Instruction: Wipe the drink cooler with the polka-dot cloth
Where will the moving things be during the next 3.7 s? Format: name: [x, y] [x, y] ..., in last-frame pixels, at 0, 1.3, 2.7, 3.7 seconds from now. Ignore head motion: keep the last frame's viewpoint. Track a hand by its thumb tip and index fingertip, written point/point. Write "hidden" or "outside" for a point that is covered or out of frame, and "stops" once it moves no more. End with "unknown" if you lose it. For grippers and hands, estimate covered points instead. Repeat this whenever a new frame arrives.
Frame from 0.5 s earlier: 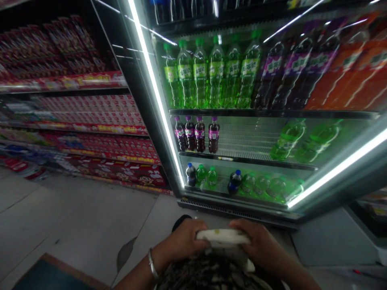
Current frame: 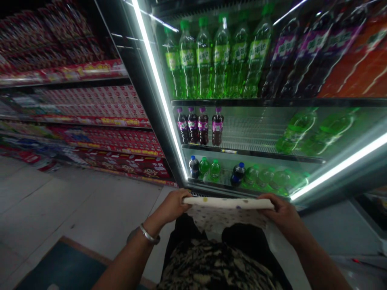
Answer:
white polka-dot cloth: [229, 208] [225, 193] [233, 201] [229, 220]
left hand: [189, 206]/[193, 204] [191, 192]/[180, 175] [206, 179]/[201, 183] [217, 196]/[218, 189]
right hand: [260, 207]/[259, 203] [258, 203]/[256, 193] [260, 187]/[260, 190] [250, 202]/[234, 200]

